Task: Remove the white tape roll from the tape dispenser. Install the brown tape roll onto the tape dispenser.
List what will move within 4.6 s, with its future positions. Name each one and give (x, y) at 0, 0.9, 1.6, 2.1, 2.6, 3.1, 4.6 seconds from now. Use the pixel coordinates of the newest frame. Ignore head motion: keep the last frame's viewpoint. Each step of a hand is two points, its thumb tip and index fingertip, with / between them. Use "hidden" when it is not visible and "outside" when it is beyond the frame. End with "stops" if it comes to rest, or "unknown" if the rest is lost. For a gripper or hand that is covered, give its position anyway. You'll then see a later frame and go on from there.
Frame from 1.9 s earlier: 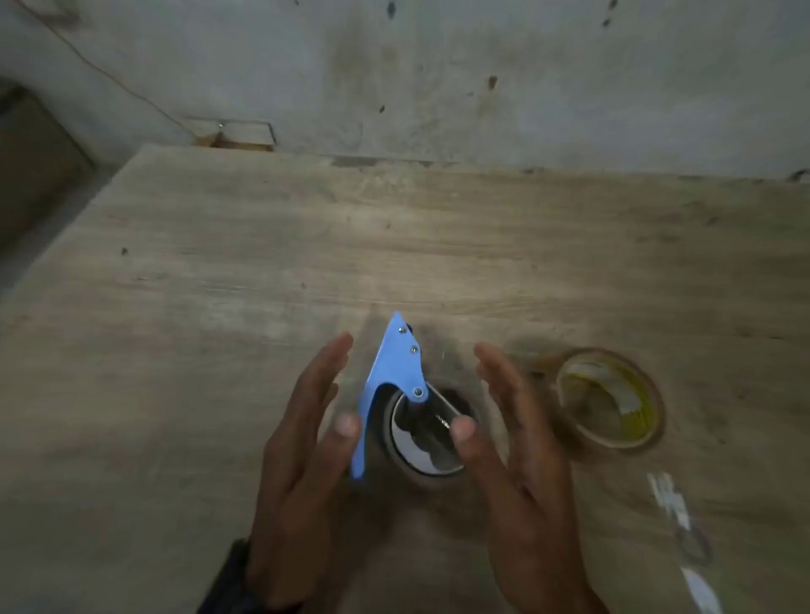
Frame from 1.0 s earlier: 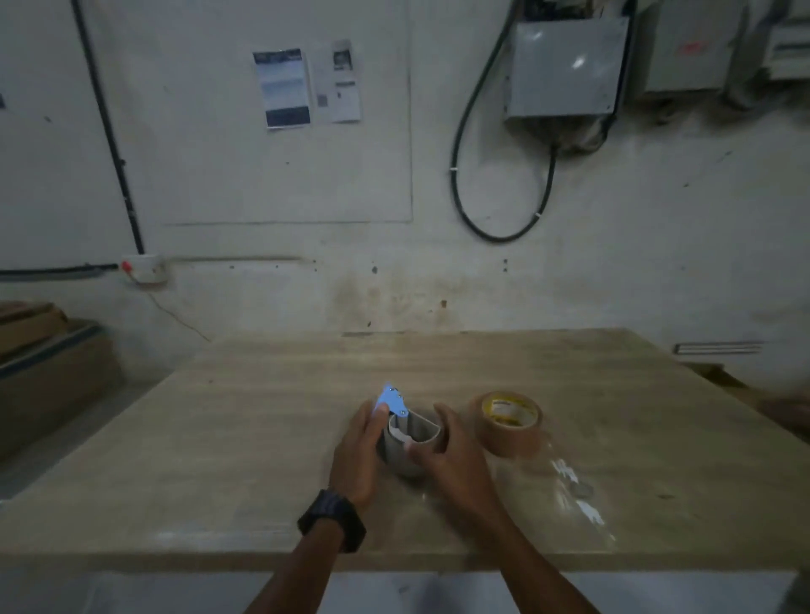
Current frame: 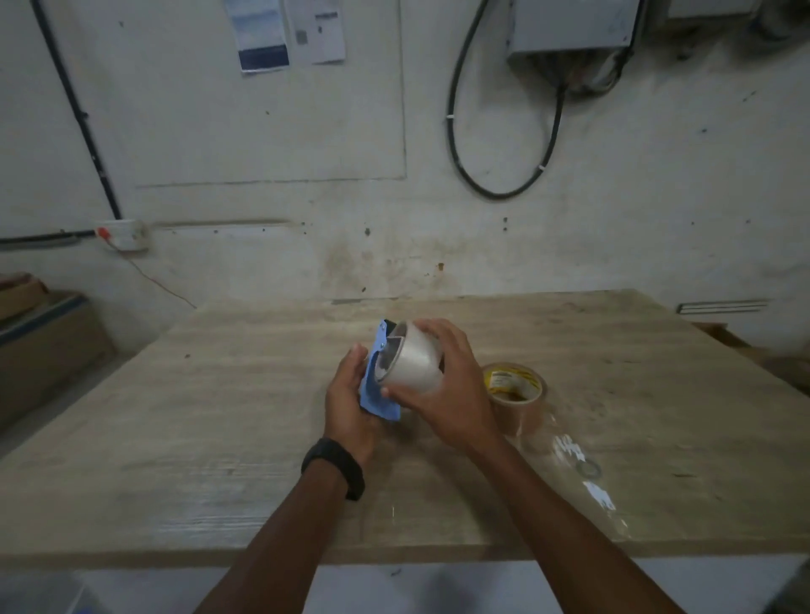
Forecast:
blue tape dispenser: (377, 372) (392, 421) (391, 414) (384, 395) (382, 386) (383, 387) (416, 372)
white tape roll: (411, 361) (397, 374) (399, 370) (409, 366) (428, 358) (429, 353) (644, 355)
left hand: (363, 351)/(400, 352) (373, 350)/(403, 358) (373, 353)/(404, 360) (364, 355)/(398, 359) (355, 353)/(392, 360) (356, 352)/(389, 360) (403, 335)/(438, 347)
right hand: (385, 389)/(418, 325) (394, 377)/(404, 340) (394, 370)/(400, 340) (407, 365)/(412, 338) (434, 350)/(432, 334) (428, 353)/(442, 329) (613, 365)/(659, 346)

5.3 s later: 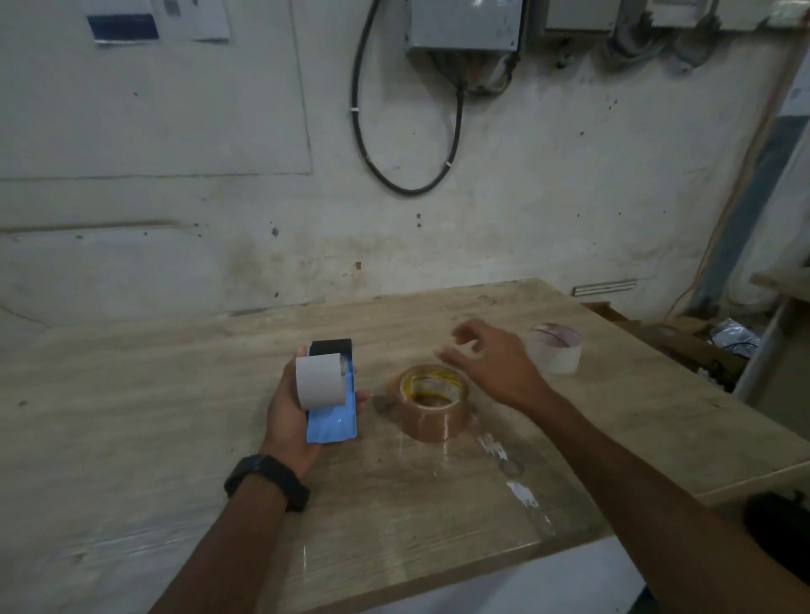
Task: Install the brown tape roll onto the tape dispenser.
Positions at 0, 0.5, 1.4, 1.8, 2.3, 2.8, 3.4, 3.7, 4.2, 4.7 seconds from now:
blue tape dispenser: (328, 391) (328, 393) (312, 392) (311, 392) (315, 389) (311, 387) (308, 379) (308, 379) (312, 371) (315, 373)
brown tape roll: (432, 401) (422, 397) (389, 361) (375, 378) (370, 388) (362, 395) (338, 414) (338, 409) (347, 393) (349, 404)
left hand: (305, 352)/(341, 358) (301, 358)/(337, 362) (294, 364)/(313, 357) (289, 353)/(312, 353) (299, 352)/(306, 339) (299, 350)/(308, 336) (302, 353)/(315, 341) (295, 356)/(318, 355) (340, 380)/(327, 346) (352, 398)/(328, 345)
right hand: (436, 351)/(451, 342) (395, 410)/(425, 357) (415, 339)/(394, 336) (391, 353)/(369, 355) (385, 356)/(363, 363) (372, 367)/(353, 374) (358, 380)/(338, 390) (350, 386)/(332, 393) (353, 381)/(339, 384) (361, 349)/(356, 344)

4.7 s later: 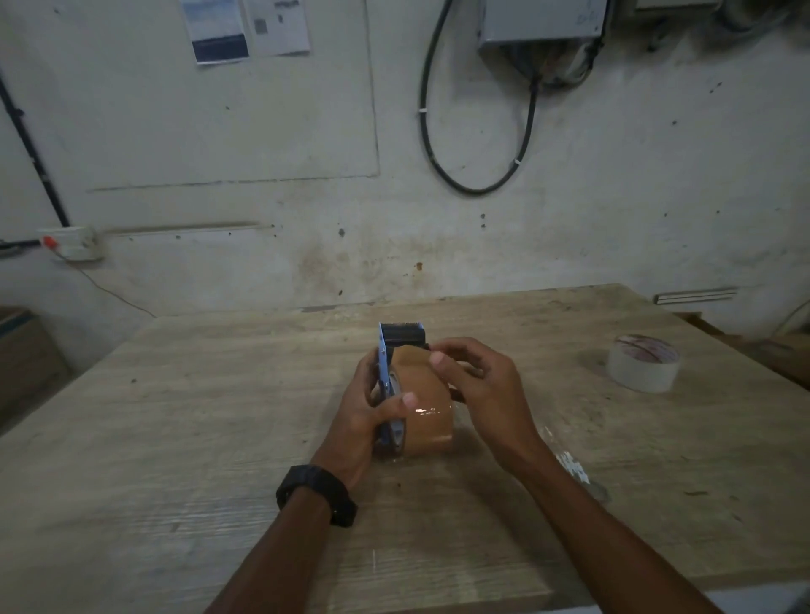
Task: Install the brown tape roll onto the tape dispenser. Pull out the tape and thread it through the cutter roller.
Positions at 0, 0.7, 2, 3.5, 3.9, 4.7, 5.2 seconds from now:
blue tape dispenser: (387, 373) (389, 365) (387, 385) (374, 395) (384, 398) stops
brown tape roll: (421, 408) (410, 422) (422, 426) (421, 429) (435, 432) (435, 438) (426, 439)
left hand: (426, 403)/(398, 345) (380, 351)/(393, 338) (375, 350)/(394, 339) (360, 352)/(399, 351) (382, 355)/(411, 353) (369, 352)/(411, 356) (383, 358)/(409, 355)
right hand: (434, 353)/(429, 347) (414, 362)/(415, 378) (422, 348)/(422, 356) (398, 335)/(396, 340) (406, 343)/(409, 348) (419, 342)/(410, 346) (437, 358)/(420, 358)

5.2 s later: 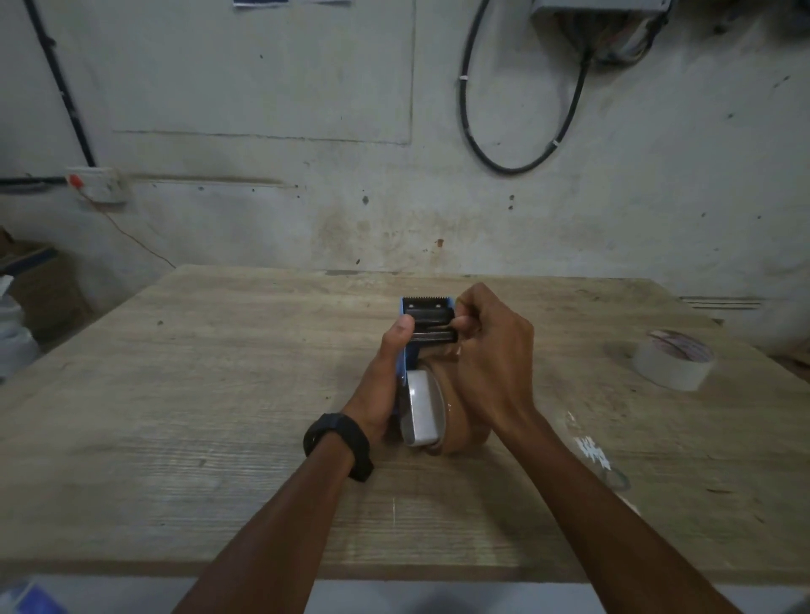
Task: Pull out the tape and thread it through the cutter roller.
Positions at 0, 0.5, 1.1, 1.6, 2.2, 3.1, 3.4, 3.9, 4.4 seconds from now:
blue tape dispenser: (416, 363) (418, 363) (411, 360) (413, 364) (417, 363) (408, 363) (403, 362) (405, 352) (415, 366)
brown tape roll: (454, 408) (452, 404) (452, 402) (456, 412) (453, 412) (447, 406) (449, 408) (443, 393) (457, 406)
left hand: (421, 322)/(440, 324) (417, 317)/(441, 319) (409, 315)/(432, 323) (402, 316)/(435, 324) (415, 312)/(444, 317) (402, 309)/(435, 323) (401, 310)/(433, 318) (407, 308)/(433, 314) (415, 312)/(449, 326)
right hand: (473, 330)/(457, 327) (462, 332)/(455, 324) (442, 348)/(439, 320) (444, 318)/(432, 312) (446, 338)/(450, 322) (423, 333)/(419, 312) (423, 340)/(423, 316) (433, 309)/(423, 305) (448, 325)/(432, 318)

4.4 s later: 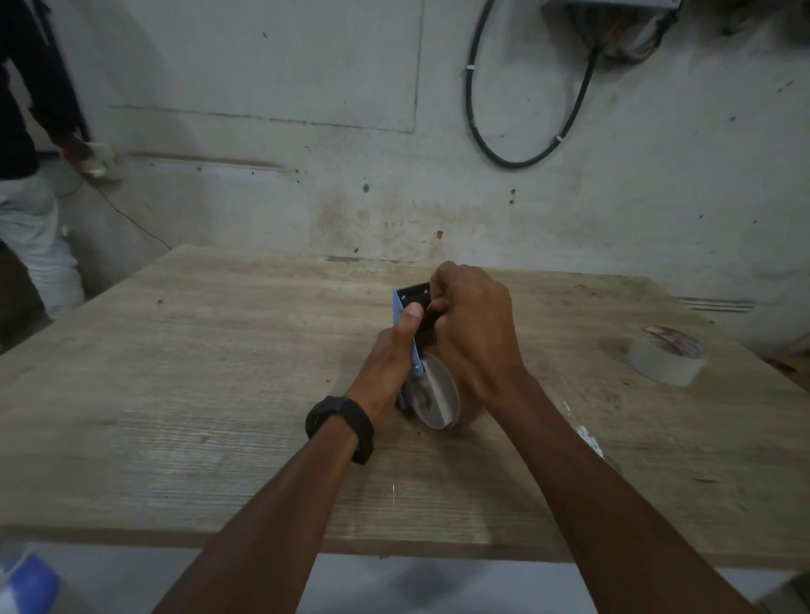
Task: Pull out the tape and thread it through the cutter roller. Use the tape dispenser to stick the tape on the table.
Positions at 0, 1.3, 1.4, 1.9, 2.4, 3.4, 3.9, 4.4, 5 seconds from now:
blue tape dispenser: (418, 351) (396, 340) (397, 341) (403, 344) (404, 343) (410, 346) (409, 344) (417, 342) (450, 329)
brown tape roll: (458, 391) (426, 378) (428, 381) (432, 387) (433, 386) (432, 390) (442, 378) (458, 338) (502, 344)
left hand: (421, 297)/(453, 314) (392, 290)/(425, 305) (396, 293)/(429, 308) (401, 297)/(435, 312) (402, 293)/(438, 304) (415, 295)/(448, 306) (413, 293)/(430, 297) (421, 303)/(427, 309) (414, 264)/(421, 296)
right hand: (452, 311)/(437, 304) (424, 293)/(418, 285) (430, 292)/(421, 283) (438, 303)/(434, 301) (447, 310)/(433, 299) (460, 309)/(436, 302) (450, 278)/(439, 280) (427, 386)/(438, 364) (447, 372)/(458, 362)

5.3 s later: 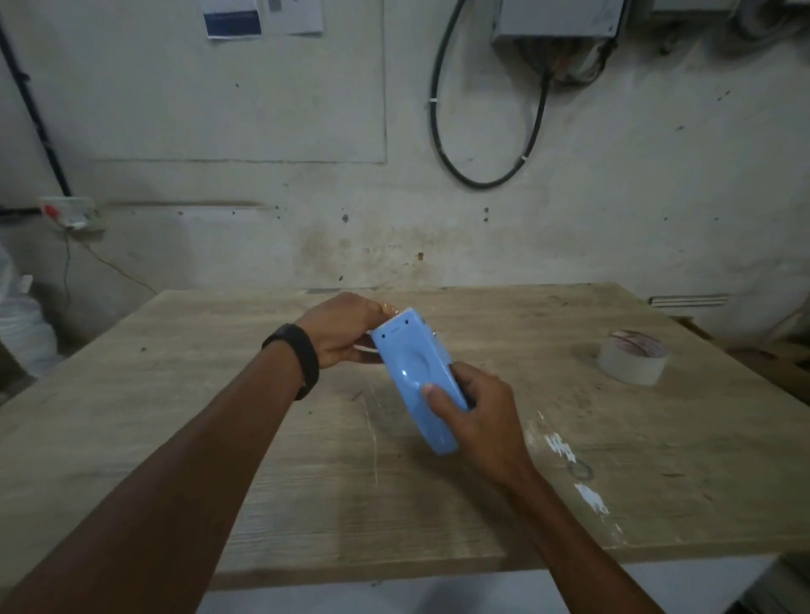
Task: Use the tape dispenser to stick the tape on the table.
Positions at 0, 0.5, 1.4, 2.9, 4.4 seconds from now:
blue tape dispenser: (419, 377) (427, 395) (460, 612) outside outside
brown tape roll: (453, 384) (431, 451) outside outside outside
left hand: (391, 323)/(404, 334) (395, 318)/(388, 332) (447, 457)/(432, 452) (431, 495)/(428, 467) (450, 521)/(416, 494)
right hand: (421, 385)/(422, 384) (418, 391)/(418, 415) (443, 600)/outside outside outside

